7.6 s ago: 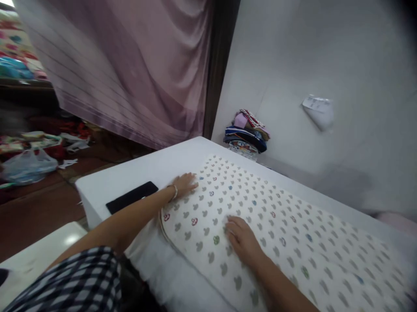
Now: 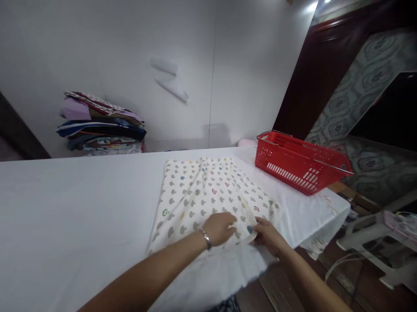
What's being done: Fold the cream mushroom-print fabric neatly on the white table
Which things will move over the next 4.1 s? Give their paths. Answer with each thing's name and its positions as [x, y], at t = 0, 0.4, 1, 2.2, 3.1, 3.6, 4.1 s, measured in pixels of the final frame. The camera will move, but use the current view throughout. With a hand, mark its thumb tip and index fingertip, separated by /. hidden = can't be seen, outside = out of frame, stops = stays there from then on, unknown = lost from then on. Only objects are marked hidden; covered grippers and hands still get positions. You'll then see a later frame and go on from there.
cream mushroom-print fabric: [207, 197] [204, 203] [211, 195] [211, 194] [213, 193] stops
left hand: [234, 228]/[236, 224] [168, 210]/[167, 207] [196, 244]/[197, 239] [200, 263]/[199, 260] [215, 251]/[218, 244] [207, 260]/[215, 249] [215, 255]/[212, 255]
right hand: [251, 228]/[247, 220] [248, 219]/[244, 214] [272, 206]/[275, 205] [275, 205]/[277, 206] [277, 205]/[279, 206] stops

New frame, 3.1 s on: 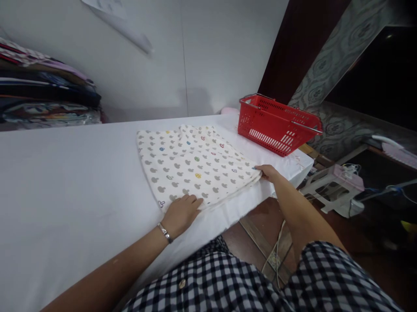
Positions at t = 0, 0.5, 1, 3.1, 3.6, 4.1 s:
cream mushroom-print fabric: [194, 161] [196, 163] [197, 162] [198, 168] [158, 201] outside
left hand: [199, 210]/[202, 204] [192, 217]/[199, 208] [199, 212]/[196, 213] [180, 216]/[175, 226] unknown
right hand: [255, 168]/[257, 168] [256, 168]/[257, 168] [256, 168]/[257, 168] [255, 167]/[255, 167] [245, 156]/[239, 158] outside

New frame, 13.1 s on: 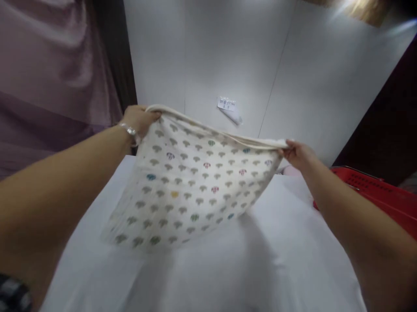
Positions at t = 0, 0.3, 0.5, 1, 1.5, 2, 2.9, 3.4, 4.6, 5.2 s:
cream mushroom-print fabric: [194, 178] [227, 131] [222, 170] [217, 210] [216, 223] [218, 219] stops
left hand: [161, 109]/[153, 115] [158, 91]/[154, 100] [163, 165]/[162, 161] [146, 243]/[152, 238] [136, 268]/[147, 260] [183, 282]/[189, 271] [202, 270]/[201, 270] [204, 269]/[205, 269] [208, 271]/[209, 274] [220, 267]/[216, 273]
right hand: [285, 141]/[284, 141] [311, 113]/[309, 111] [293, 181]/[292, 178] [287, 258]/[287, 258] [289, 278]/[292, 265] [240, 279]/[234, 272] [235, 273]/[229, 269] [233, 278]/[229, 272] [234, 265]/[227, 261] [233, 265]/[227, 261]

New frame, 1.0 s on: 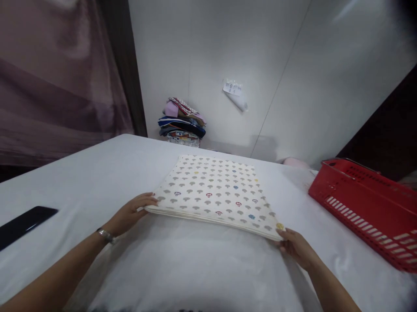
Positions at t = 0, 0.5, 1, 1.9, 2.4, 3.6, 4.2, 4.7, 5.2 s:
cream mushroom-print fabric: [216, 188] [215, 200] [217, 196] stops
left hand: [152, 210]/[157, 207] [144, 230]/[153, 225] [184, 242]/[190, 235] [200, 235]/[200, 236] [202, 234]/[203, 235] [206, 236]/[207, 239] [216, 234]/[213, 239] [217, 241]/[215, 243] [216, 236]/[215, 239]
right hand: [276, 231]/[277, 232] [276, 247]/[280, 238] [234, 244]/[228, 239] [229, 239]/[224, 236] [227, 243]/[224, 239] [229, 234]/[223, 231] [228, 233]/[223, 230] [229, 233]/[223, 232] [225, 243]/[223, 235]

